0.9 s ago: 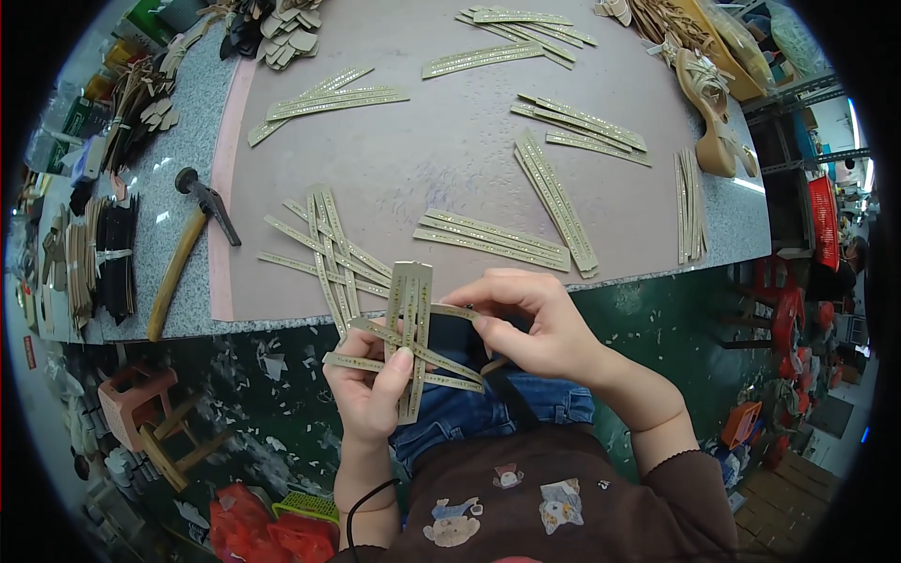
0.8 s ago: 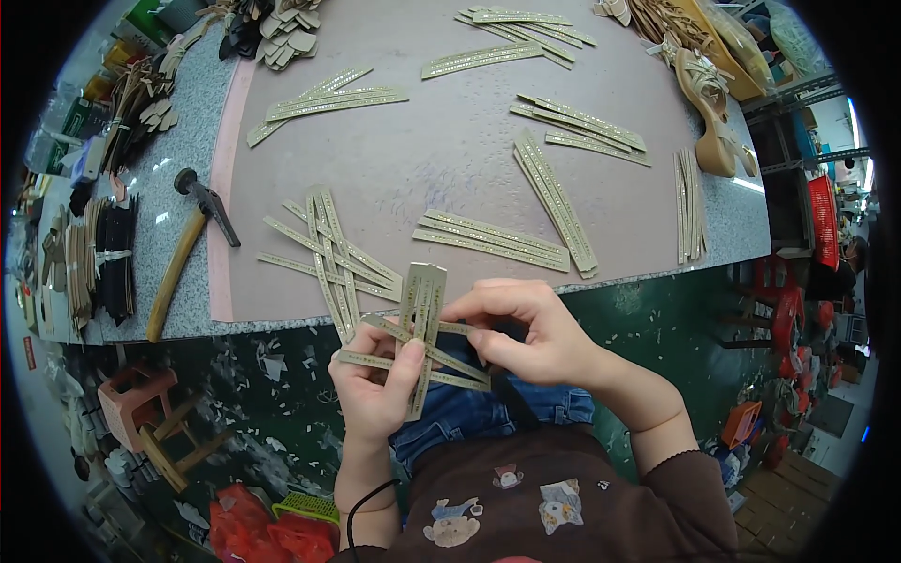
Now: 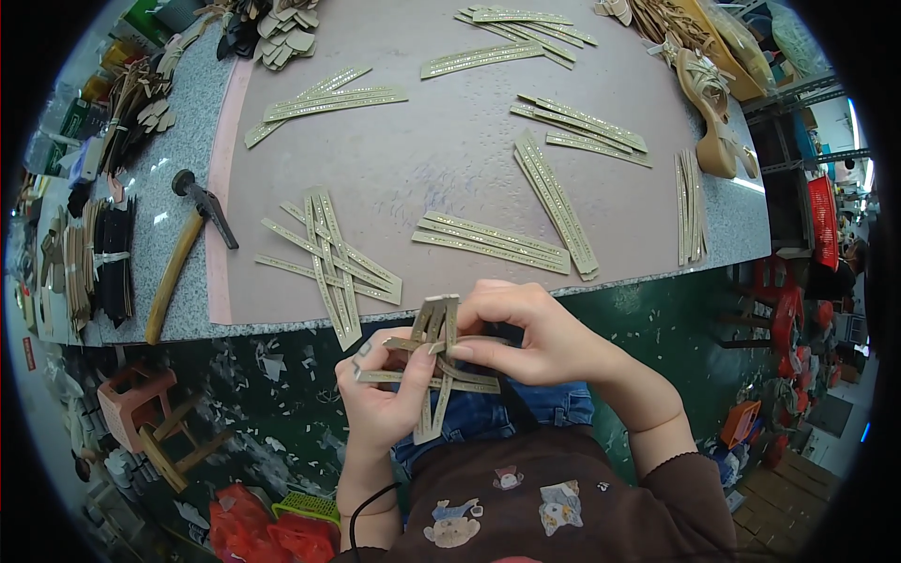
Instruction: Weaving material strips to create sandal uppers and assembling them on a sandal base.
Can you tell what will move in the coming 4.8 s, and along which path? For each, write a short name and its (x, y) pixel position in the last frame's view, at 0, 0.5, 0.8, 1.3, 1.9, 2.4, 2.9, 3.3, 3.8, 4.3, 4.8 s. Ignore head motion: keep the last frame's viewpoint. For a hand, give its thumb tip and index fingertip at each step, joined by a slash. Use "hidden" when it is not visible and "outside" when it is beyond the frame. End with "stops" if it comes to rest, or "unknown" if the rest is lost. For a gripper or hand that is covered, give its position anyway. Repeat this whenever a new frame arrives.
woven gold strip sandal upper: (435, 363) (446, 348) (447, 343) (458, 343) (560, 285) (565, 252) (563, 226) (560, 225) stops
gold three-strip slit piece: (493, 242) (493, 242) (493, 242) (493, 242) (542, 181) (568, 147) (561, 161) stops
left hand: (424, 352)/(425, 338) (434, 350)/(432, 332) (429, 349)/(424, 328) (431, 341)/(440, 325) (504, 268)/(505, 267) (535, 214)/(524, 216) (522, 182)/(513, 184) (515, 229)/(505, 218) (471, 250)/(458, 217) (561, 262)/(550, 180) (560, 238)/(532, 159)
right hand: (460, 348)/(459, 337) (457, 345)/(457, 337) (461, 330)/(462, 325) (476, 332)/(478, 330) (533, 222)/(543, 228) (599, 196)/(594, 172) (556, 261)/(550, 159) (551, 265)/(544, 158) (566, 271)/(576, 180) (591, 250)/(602, 242) (607, 233)/(621, 212)

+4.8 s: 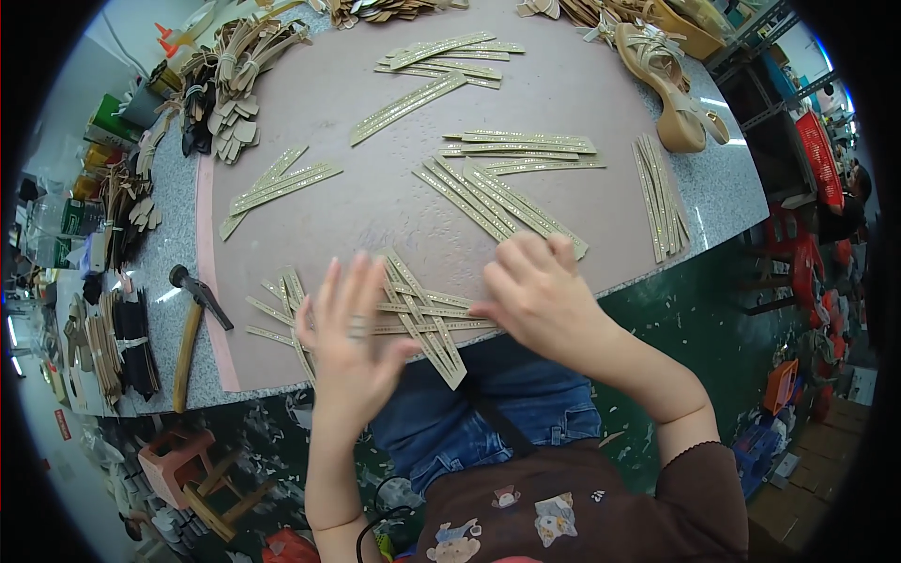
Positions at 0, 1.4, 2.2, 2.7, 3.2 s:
woven gold strip sandal upper: (421, 315) (382, 316) (382, 323) (375, 293) (356, 302)
left hand: (417, 328)/(374, 264) (360, 314)/(345, 307) (361, 333)/(350, 319) (340, 353)/(330, 309) (292, 371)/(279, 323)
right hand: (482, 303)/(495, 277) (401, 344)/(381, 277) (406, 347)/(375, 291) (389, 374)/(360, 307) (372, 402)/(342, 323)

